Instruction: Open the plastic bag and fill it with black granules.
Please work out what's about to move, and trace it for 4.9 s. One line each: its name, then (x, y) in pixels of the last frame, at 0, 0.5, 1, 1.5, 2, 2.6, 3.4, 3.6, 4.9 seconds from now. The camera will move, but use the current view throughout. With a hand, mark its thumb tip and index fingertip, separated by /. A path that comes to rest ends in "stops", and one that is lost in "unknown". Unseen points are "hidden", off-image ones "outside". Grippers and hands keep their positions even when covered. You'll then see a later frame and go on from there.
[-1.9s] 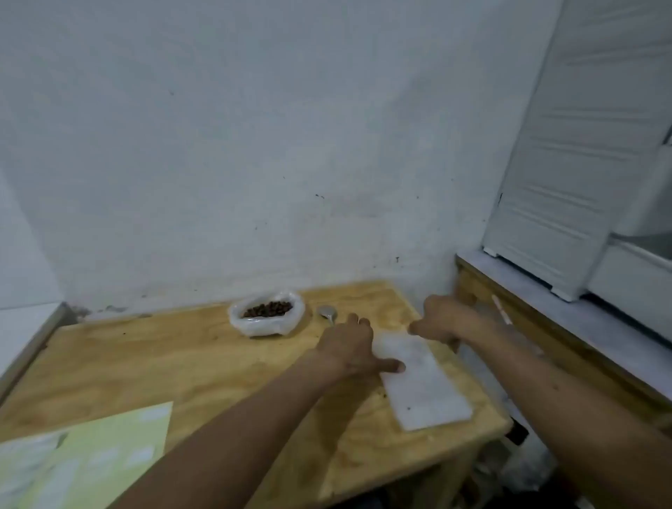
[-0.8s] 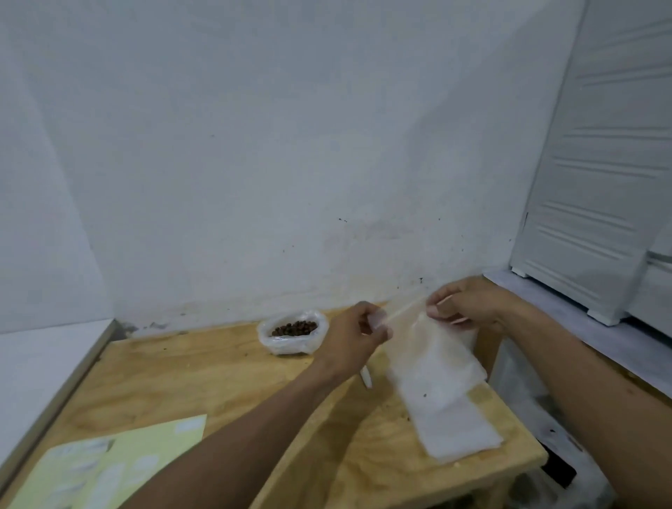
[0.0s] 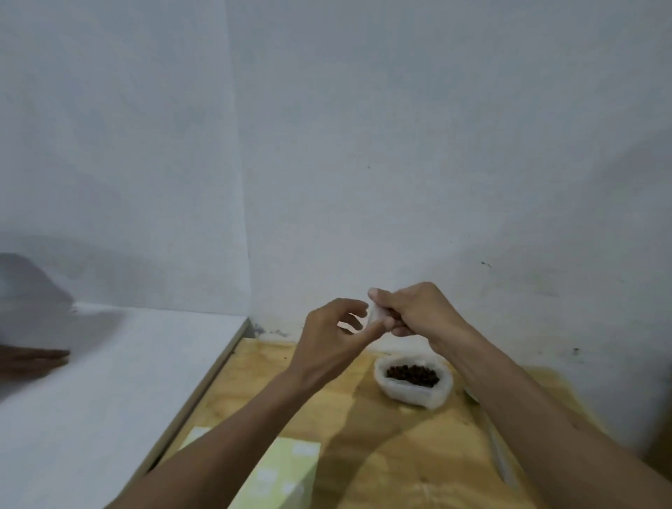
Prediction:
clear plastic zip bag: (386, 338) (371, 348) (359, 323) (332, 341) (349, 350) (359, 370) (339, 369) (335, 375) (330, 386)
metal spoon: (491, 434) (491, 434) (491, 434) (491, 434) (491, 434) (491, 434) (450, 328) (453, 332) (426, 335)
left hand: (389, 321)/(371, 314) (348, 313)/(345, 333) (367, 334)/(347, 287) (353, 358)/(335, 306) (376, 363)/(354, 321) (401, 356)/(364, 322) (375, 369)/(350, 325) (371, 369)/(351, 327) (369, 372)/(365, 346)
right hand: (370, 291)/(381, 316) (358, 305)/(364, 324) (367, 318)/(374, 317) (360, 323)/(363, 317) (356, 337)/(376, 347) (477, 400)/(500, 404) (467, 319)/(468, 331) (459, 317)/(463, 335) (441, 321)/(437, 343)

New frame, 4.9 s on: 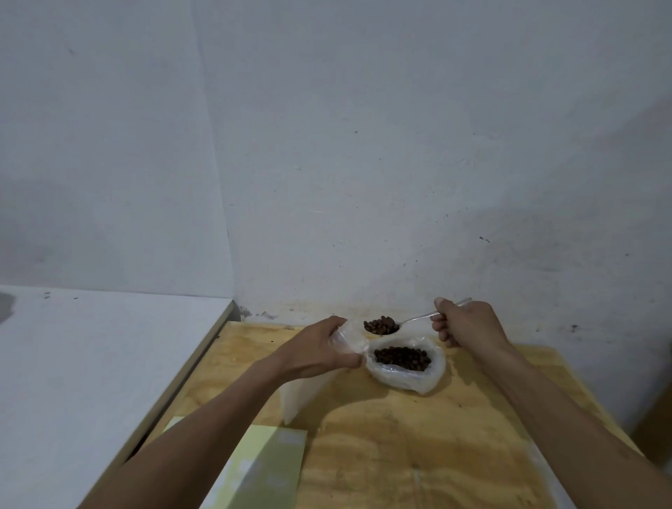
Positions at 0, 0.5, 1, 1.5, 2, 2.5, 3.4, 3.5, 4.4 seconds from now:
clear plastic zip bag: (317, 373) (303, 372) (311, 373) (318, 371) (311, 366) (302, 367) (316, 368) (316, 366) (322, 356)
metal spoon: (420, 317) (389, 314) (439, 341) (430, 348) (404, 309) (416, 308) (427, 347) (431, 339) (417, 316)
left hand: (360, 357)/(356, 330) (347, 347)/(336, 333) (357, 348)/(338, 320) (362, 346)/(346, 313) (352, 345)/(343, 317) (344, 342)/(329, 321) (363, 351)/(343, 316) (361, 348)/(344, 311) (360, 328)/(336, 297)
right hand: (437, 301)/(433, 325) (403, 295)/(402, 318) (455, 312)/(467, 342) (455, 331)/(447, 356) (422, 290)/(414, 314) (431, 284)/(428, 311) (448, 331)/(439, 359) (453, 326)/(444, 350) (422, 301)/(426, 318)

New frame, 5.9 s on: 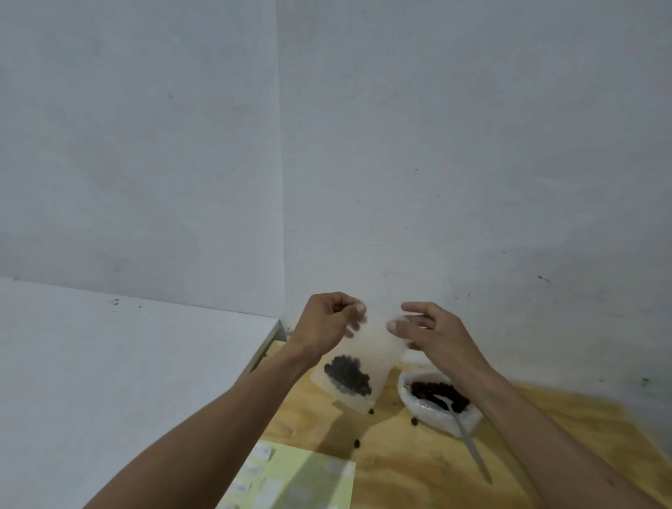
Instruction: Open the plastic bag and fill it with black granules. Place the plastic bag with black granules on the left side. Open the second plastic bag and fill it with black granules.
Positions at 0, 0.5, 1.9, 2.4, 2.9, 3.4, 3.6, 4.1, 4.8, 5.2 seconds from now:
clear plastic zip bag: (359, 359) (348, 369) (306, 345) (308, 377) (311, 378) (300, 372) stops
clear plastic zip bag: hidden hidden hidden hidden hidden hidden outside outside outside (523, 368)
left hand: (361, 305)/(362, 313) (352, 306)/(353, 315) (281, 341)/(281, 323) (287, 365)/(282, 351) (295, 363)/(295, 360) (387, 349)/(377, 334) (485, 369)/(470, 353) outside (635, 435)/(634, 444) (496, 317)/(495, 324)
right hand: (388, 325)/(396, 310) (365, 319)/(370, 331) (322, 344)/(322, 340) (328, 368)/(334, 358) (327, 364)/(324, 351) (428, 342)/(432, 327) (538, 375)/(546, 363) outside outside (546, 318)/(544, 356)

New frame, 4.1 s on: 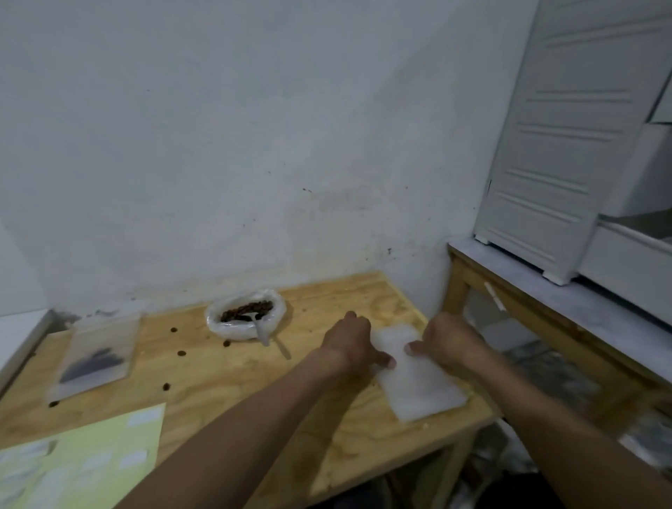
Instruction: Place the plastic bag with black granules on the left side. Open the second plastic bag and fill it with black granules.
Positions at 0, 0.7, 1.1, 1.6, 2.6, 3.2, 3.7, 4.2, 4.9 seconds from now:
clear plastic zip bag: (416, 372) (390, 327) (269, 256) (211, 272) (205, 264) (177, 278) (185, 288) (165, 310) (171, 327)
metal spoon: (259, 326) (259, 326) (259, 326) (259, 326) (259, 326) (259, 326) (259, 326) (259, 326) (278, 296)
left hand: (391, 361)/(362, 346) (360, 281)/(359, 286) (254, 225)/(254, 231) (202, 245)/(195, 245) (199, 253)/(195, 249) (205, 297)/(174, 247) (220, 300)/(196, 269) (213, 299)/(183, 258) (217, 319)/(190, 275)
right hand: (405, 347)/(438, 345) (400, 296)/(408, 303) (285, 214)/(296, 246) (194, 227)/(203, 250) (211, 256)/(209, 255) (197, 261)/(203, 249) (180, 282)/(206, 284) (271, 312)/(237, 313) (283, 286)/(281, 303)

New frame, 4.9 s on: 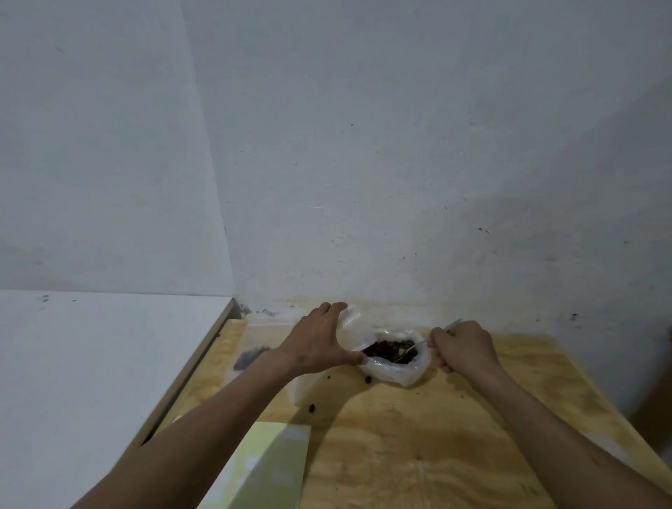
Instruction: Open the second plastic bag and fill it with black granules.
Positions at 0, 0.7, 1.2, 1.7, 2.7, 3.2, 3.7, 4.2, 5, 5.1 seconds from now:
clear plastic zip bag: (328, 352) (316, 352) (316, 351) (320, 357) (317, 358) (319, 358) (316, 356) (315, 349) (291, 350) (292, 347)
metal spoon: (428, 342) (425, 310) (393, 285) (417, 332) (385, 296) (412, 332) (397, 346) (407, 288) (380, 287) (389, 303)
left hand: (368, 354)/(346, 300) (357, 350)/(336, 298) (358, 348)/(336, 299) (363, 352)/(342, 304) (362, 347)/(343, 300) (364, 349)/(347, 309) (357, 340)/(339, 302) (353, 329)/(334, 305) (330, 325)/(312, 301) (330, 322)/(311, 298)
right hand: (438, 334)/(433, 354) (442, 307)/(437, 318) (406, 270)/(406, 295) (432, 319)/(441, 348) (404, 281)/(398, 300) (428, 317)/(434, 345) (416, 344)/(408, 356) (426, 282)/(418, 296) (400, 276)/(392, 295) (407, 288)/(400, 306)

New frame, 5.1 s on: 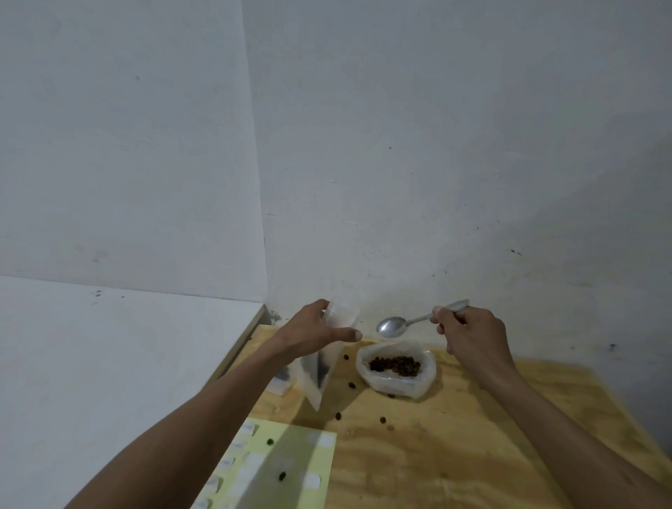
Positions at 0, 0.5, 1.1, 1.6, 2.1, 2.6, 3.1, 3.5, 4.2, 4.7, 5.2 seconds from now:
clear plastic zip bag: (323, 355) (337, 351) (361, 331) (340, 340) (333, 354) (315, 344) (309, 323) (279, 346) (284, 354) (287, 352) (279, 354)
metal spoon: (422, 318) (427, 373) (416, 370) (406, 367) stops
left hand: (362, 334)/(343, 309) (373, 324)/(353, 305) (391, 292)/(355, 288) (332, 289)/(337, 297) (336, 296)/(336, 306) (309, 291)/(312, 303) (298, 307)/(298, 313) (271, 336)/(265, 337) (271, 351)/(269, 360) (275, 345)/(267, 345) (350, 319)/(336, 309)
right hand: (439, 306)/(431, 322) (440, 373)/(443, 391) (369, 350)/(376, 339) (364, 314)/(378, 297) (346, 303)/(350, 318) (347, 307)/(349, 315) (331, 317)/(333, 325) (292, 350)/(296, 361) (298, 357)/(306, 362) (302, 349)/(308, 360) (398, 316)/(409, 317)

